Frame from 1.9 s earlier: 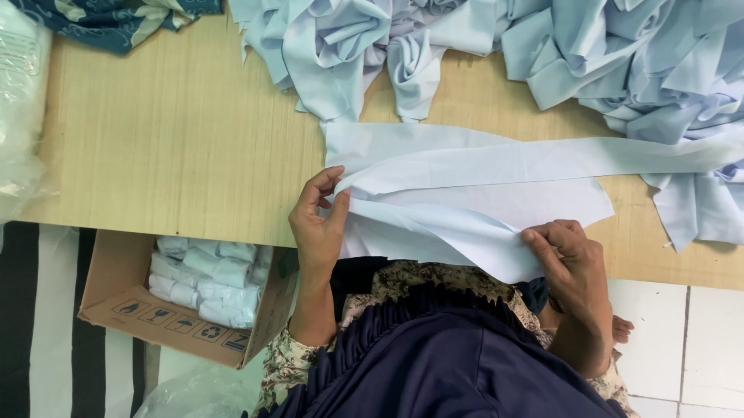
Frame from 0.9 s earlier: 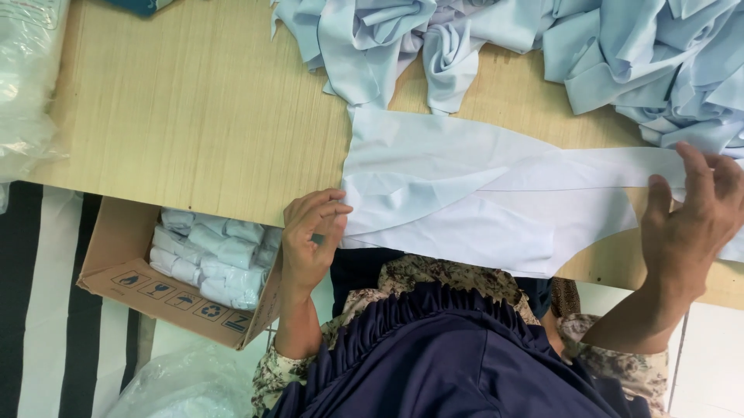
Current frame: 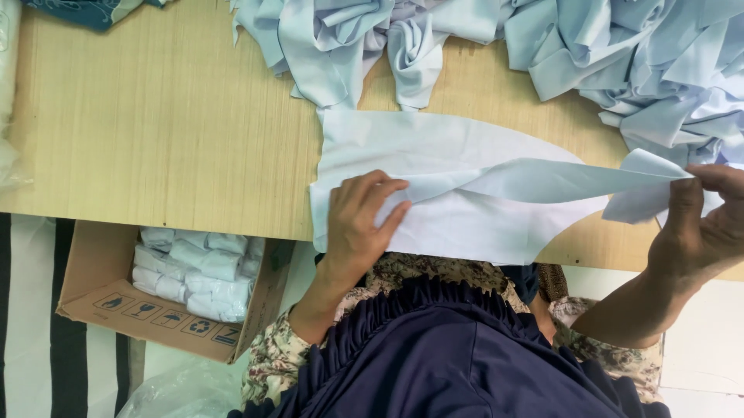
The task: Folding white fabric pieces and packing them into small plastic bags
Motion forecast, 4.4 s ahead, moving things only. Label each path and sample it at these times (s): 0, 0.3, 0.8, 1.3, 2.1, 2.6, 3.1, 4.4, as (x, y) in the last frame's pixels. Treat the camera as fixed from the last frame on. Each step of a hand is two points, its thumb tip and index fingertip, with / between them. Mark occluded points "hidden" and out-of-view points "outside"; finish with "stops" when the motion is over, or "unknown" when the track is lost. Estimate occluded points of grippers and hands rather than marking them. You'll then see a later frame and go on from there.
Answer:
left hand: (410, 203)/(402, 183) (411, 184)/(423, 169) (301, 160)/(320, 148) (295, 148)/(299, 131) (369, 181)/(364, 165) (368, 170)/(363, 168) (365, 152)/(361, 148) (338, 204)/(313, 193)
right hand: (689, 171)/(691, 173) (702, 179)/(705, 184) (547, 198)/(535, 195) (564, 190)/(546, 190) (684, 187)/(667, 175) unknown

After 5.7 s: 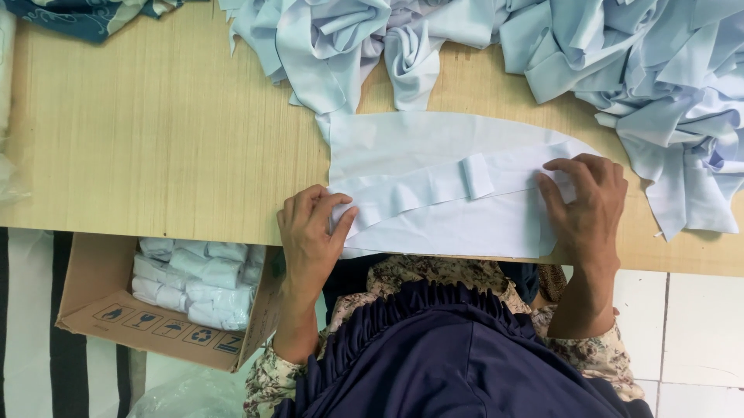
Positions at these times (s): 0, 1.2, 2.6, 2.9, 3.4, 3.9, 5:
left hand: (354, 209)/(346, 202) (355, 252)/(363, 242) (340, 194)/(339, 188) (337, 188)/(333, 180) (424, 250)/(417, 205) (373, 227)/(373, 198) (338, 162)/(340, 161)
right hand: (542, 176)/(552, 167) (489, 257)/(496, 233) (528, 194)/(531, 193) (534, 193)/(546, 179) (449, 251)/(450, 202) (537, 211)/(547, 169) (546, 171)/(549, 157)

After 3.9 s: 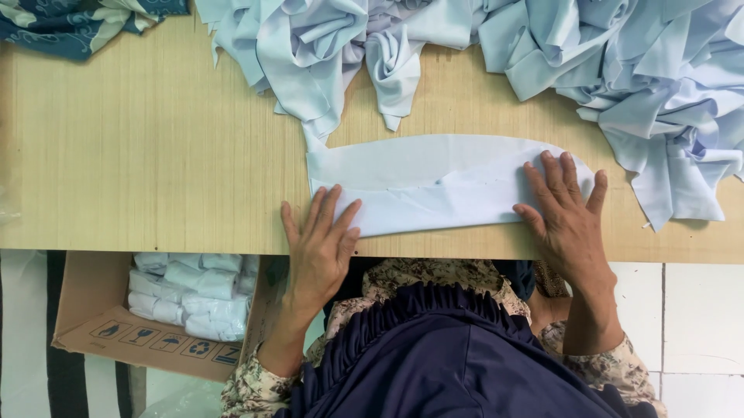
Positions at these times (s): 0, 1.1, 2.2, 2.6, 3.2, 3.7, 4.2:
white fabric piece with straps: (442, 186) (436, 189) (437, 204) (438, 204) (451, 204) stops
left hand: (358, 230)/(357, 201) (320, 167)/(321, 165) (319, 219)/(324, 217) (317, 222)/(325, 222) (428, 202)/(446, 192) (519, 204)/(531, 186) (523, 204)/(532, 187)
right hand: (519, 206)/(528, 164) (528, 166)/(530, 153) (544, 185)/(533, 190) (546, 185)/(532, 187) (551, 190)/(532, 190) (600, 198)/(571, 192) (521, 214)/(545, 171)

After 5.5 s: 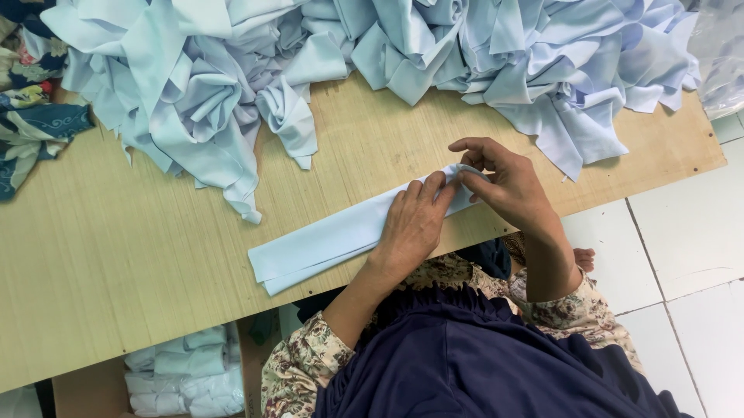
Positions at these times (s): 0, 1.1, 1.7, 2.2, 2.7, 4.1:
white fabric piece with straps: (370, 226) (364, 229) (362, 228) (362, 228) (361, 229) (342, 235)
left hand: (435, 206)/(453, 185) (427, 186)/(432, 179) (426, 185)/(428, 179) (426, 184)/(429, 178) (422, 197)/(429, 179) (401, 184)/(414, 174)
right hand: (461, 175)/(455, 147) (464, 182)/(448, 130) (472, 206)/(471, 200) (461, 206)/(463, 203) (446, 194)/(471, 188) (433, 219)/(416, 224)

